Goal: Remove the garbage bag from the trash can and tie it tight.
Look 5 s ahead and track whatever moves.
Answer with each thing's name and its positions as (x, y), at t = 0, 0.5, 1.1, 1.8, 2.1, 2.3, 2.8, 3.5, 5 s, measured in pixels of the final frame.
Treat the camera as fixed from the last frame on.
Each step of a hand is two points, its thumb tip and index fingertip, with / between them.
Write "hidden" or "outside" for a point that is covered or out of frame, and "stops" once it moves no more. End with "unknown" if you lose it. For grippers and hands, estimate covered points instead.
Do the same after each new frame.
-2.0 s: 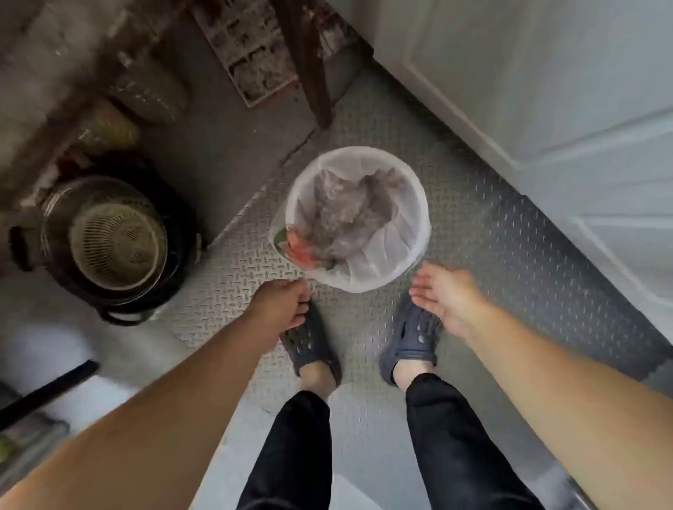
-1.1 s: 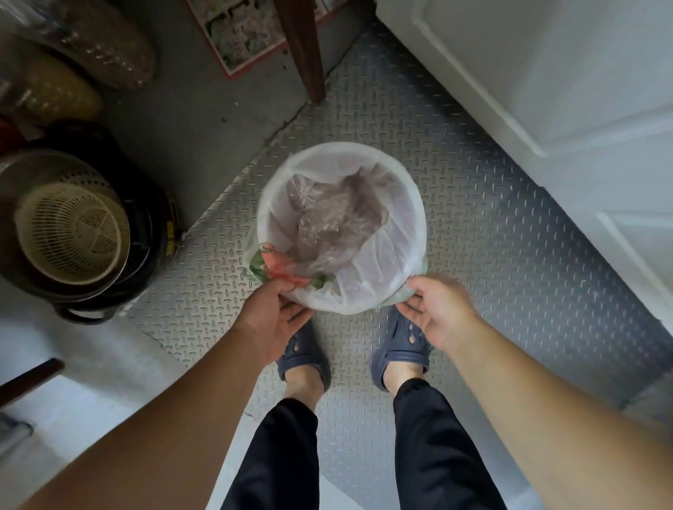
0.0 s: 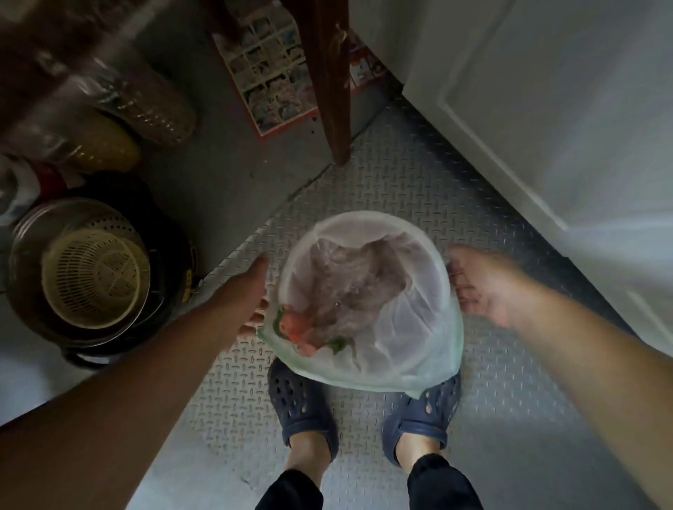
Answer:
translucent garbage bag with green drawstring: (361, 303) (363, 298) (360, 286) (361, 294) (363, 297) (364, 306) (357, 338) (336, 497) outside
left hand: (264, 254)/(274, 295) (292, 249)/(298, 257) (260, 224)/(259, 232) (279, 317)/(279, 333) (271, 328)/(278, 343) (257, 338)/(268, 353) (192, 368)/(213, 372) (145, 417)/(183, 450) outside
right hand: (443, 250)/(439, 273) (421, 246)/(414, 251) (436, 224)/(436, 224) (454, 260)/(466, 261) (461, 249)/(463, 271) (477, 255)/(479, 279) (498, 264)/(490, 293) (527, 289)/(535, 326) (389, 468)/(361, 442)

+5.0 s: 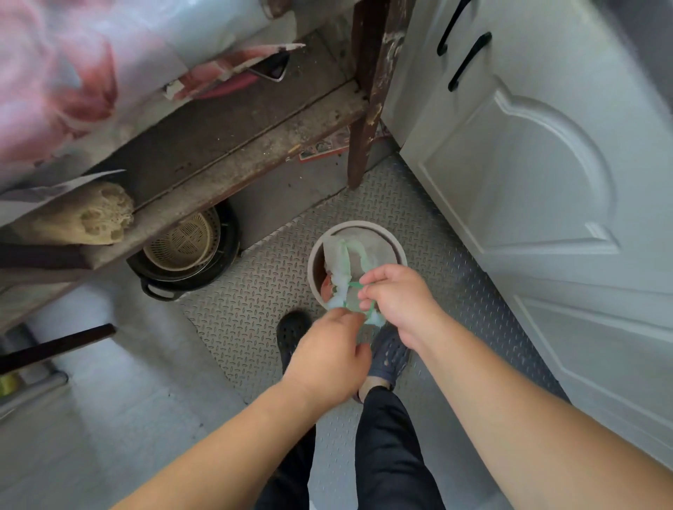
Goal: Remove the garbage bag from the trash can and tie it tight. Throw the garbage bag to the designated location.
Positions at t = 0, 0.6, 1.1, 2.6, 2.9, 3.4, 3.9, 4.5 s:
translucent garbage bag with green drawstring: (352, 273) (360, 359) (386, 488) outside outside outside outside outside
left hand: (361, 339)/(362, 322) (212, 471)/(209, 487) outside outside outside outside outside outside
right hand: (366, 296)/(360, 285) (408, 340)/(393, 347) (480, 493)/(472, 455) outside outside outside outside outside

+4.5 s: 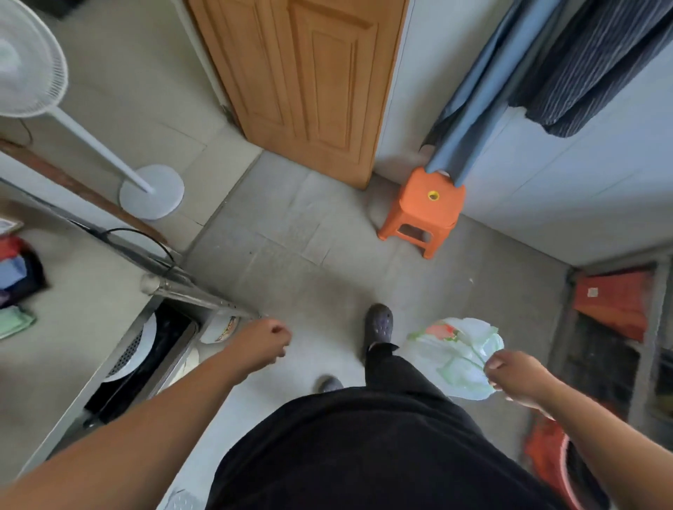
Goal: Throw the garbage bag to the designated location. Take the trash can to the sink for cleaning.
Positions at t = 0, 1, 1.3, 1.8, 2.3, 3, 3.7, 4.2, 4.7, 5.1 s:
translucent garbage bag with green drawstring: (454, 355) (348, 195) (278, 168) (195, 203) (196, 250) (201, 259) (208, 242) stops
left hand: (285, 336)/(288, 343) (236, 262)/(237, 265) (197, 242)/(203, 240) (218, 236)/(228, 240) (224, 235)/(230, 237) (218, 240)/(226, 242) (220, 221)/(227, 226) (246, 200)/(252, 197) (359, 255)/(363, 250) (430, 310)/(429, 303)
right hand: (498, 377)/(486, 382) (327, 144)/(328, 142) (239, 133)/(250, 132) (178, 173)/(183, 175) (148, 220)/(154, 224) (165, 228)/(158, 232) (200, 158)/(202, 157) (207, 119)/(196, 111) (241, 194)/(240, 185) (247, 256)/(243, 247)

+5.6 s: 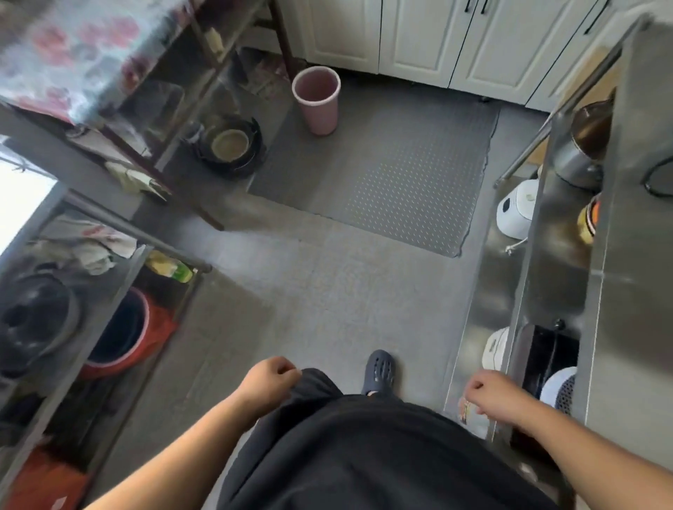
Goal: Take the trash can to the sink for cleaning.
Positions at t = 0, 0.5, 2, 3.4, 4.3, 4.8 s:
pink trash can with white rim: (318, 99) (318, 99) (318, 99) (314, 95) (266, 5) (272, 55)
left hand: (295, 375)/(297, 382) (241, 315)/(240, 320) (250, 56)/(247, 52) (307, 92)/(306, 96) outside (291, 39)/(285, 44)
right hand: (476, 397)/(476, 405) (405, 244)/(406, 253) (334, 7)/(334, 8) (342, 92)/(343, 96) outside outside

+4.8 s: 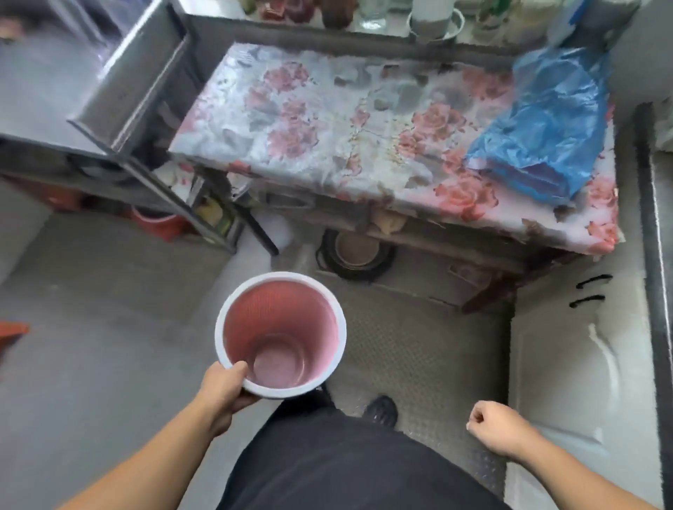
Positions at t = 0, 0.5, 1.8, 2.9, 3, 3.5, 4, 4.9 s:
pink trash can with white rim: (281, 334) (137, 412) outside outside outside outside outside outside
left hand: (245, 379)/(254, 364) (139, 459)/(140, 450) outside outside outside outside outside outside
right hand: (472, 427)/(476, 434) (348, 348)/(352, 349) (100, 207)/(112, 212) outside outside outside outside outside

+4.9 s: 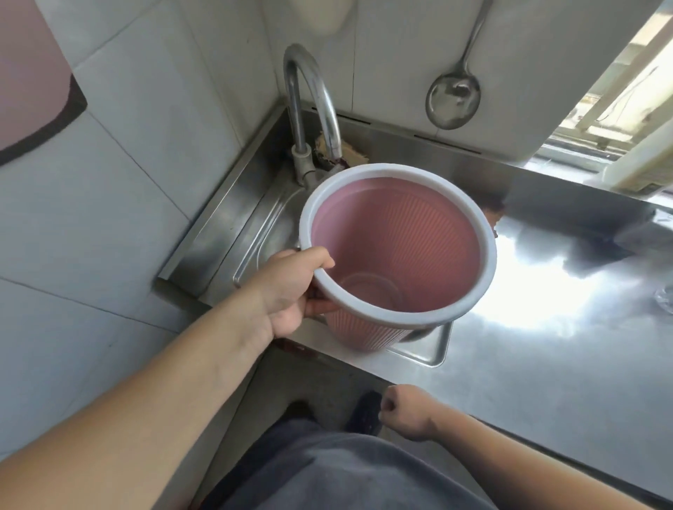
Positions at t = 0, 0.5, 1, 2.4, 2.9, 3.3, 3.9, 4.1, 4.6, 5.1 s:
pink trash can with white rim: (395, 250) (370, 223) (334, 238) stops
left hand: (333, 266)/(332, 263) (321, 243)/(325, 237) (294, 256)/(299, 250) (279, 231)/(289, 250) stops
right hand: (387, 416)/(399, 424) (365, 391)/(369, 397) (349, 289)/(347, 296) (347, 195)/(338, 171) (341, 194)/(336, 176) (342, 193)/(336, 178) (342, 196)/(337, 181) (343, 198)/(338, 181) (342, 202)/(337, 176) (347, 202)/(338, 170)

